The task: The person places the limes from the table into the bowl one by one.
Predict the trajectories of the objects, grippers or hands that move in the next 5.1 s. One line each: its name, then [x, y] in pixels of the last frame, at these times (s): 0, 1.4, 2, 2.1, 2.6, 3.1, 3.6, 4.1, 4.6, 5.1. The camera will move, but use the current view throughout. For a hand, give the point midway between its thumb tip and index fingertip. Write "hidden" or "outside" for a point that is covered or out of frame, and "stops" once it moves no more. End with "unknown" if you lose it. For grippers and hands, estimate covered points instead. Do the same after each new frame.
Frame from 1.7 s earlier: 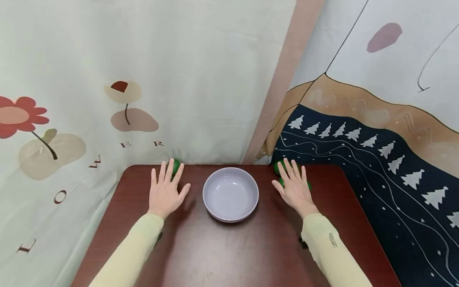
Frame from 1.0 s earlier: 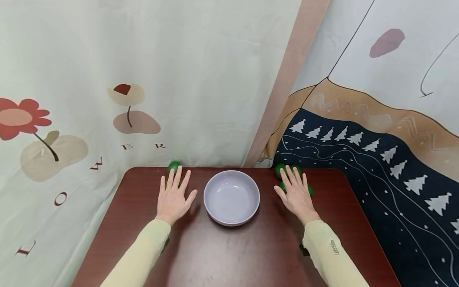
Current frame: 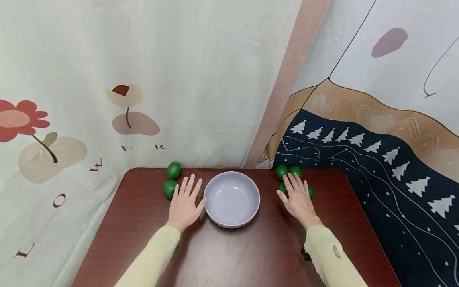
right hand: [275, 184] [288, 195] [286, 193] [285, 192] [280, 188] [276, 189] [275, 192] [275, 192] [277, 194] [278, 194]

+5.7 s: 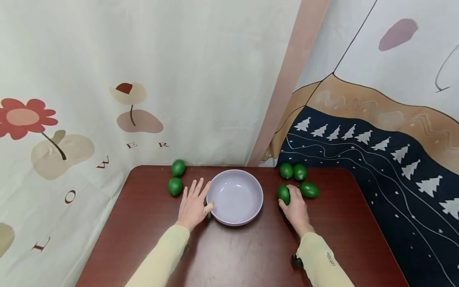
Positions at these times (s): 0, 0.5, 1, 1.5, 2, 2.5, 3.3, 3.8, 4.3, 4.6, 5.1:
green lime: [284, 194] [282, 192] [275, 188] [268, 189] [263, 189] [259, 190] [252, 194] [248, 198] [247, 200] [246, 201] [244, 204]
right hand: [277, 193] [275, 191] [268, 188] [260, 188] [255, 188] [251, 190] [244, 195] [240, 198] [239, 201] [238, 201] [236, 204]

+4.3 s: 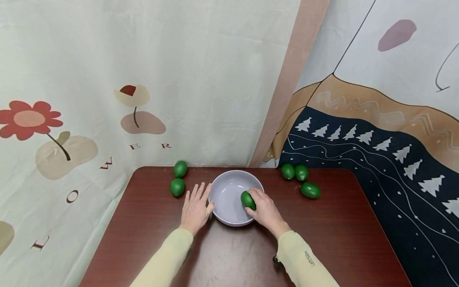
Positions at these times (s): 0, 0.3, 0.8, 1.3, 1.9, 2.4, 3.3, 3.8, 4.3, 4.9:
right hand: [240, 201] [239, 202] [238, 205] [237, 205] [236, 205] [236, 205] [251, 200] [270, 198] [287, 195] [297, 192]

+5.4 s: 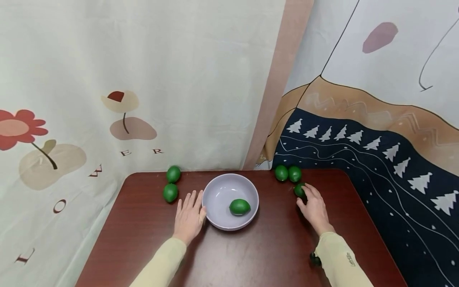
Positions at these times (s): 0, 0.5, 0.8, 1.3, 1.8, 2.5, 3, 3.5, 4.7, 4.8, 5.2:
green lime: [301, 191] [302, 191] [302, 191] [302, 191] [299, 193] [298, 195] [295, 197] [292, 198] [284, 193] stops
right hand: [296, 192] [297, 193] [297, 193] [300, 193] [296, 194] [294, 196] [292, 198] [287, 199] [279, 193] stops

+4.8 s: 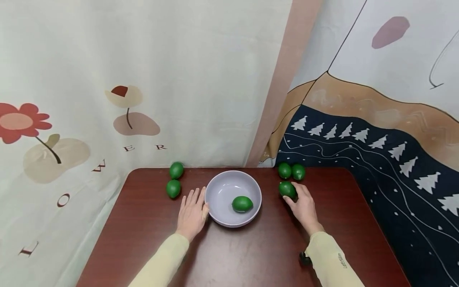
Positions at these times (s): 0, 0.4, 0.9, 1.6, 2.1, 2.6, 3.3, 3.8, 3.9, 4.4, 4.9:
green lime: [287, 190] [284, 189] [279, 188] [272, 186] [267, 186] [262, 187] [256, 189] [253, 189] [252, 189] stops
right hand: [282, 190] [279, 190] [274, 189] [266, 187] [261, 188] [256, 188] [251, 190] [247, 189] [246, 190] [243, 190] [243, 191]

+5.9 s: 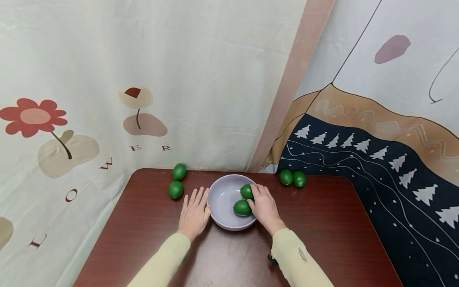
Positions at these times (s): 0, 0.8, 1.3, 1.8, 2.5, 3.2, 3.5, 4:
green lime: [247, 192] [243, 193] [242, 196] [242, 198] [242, 200] [243, 201] stops
right hand: [242, 192] [239, 193] [238, 197] [237, 198] [237, 200] [238, 200] [240, 200] [245, 199]

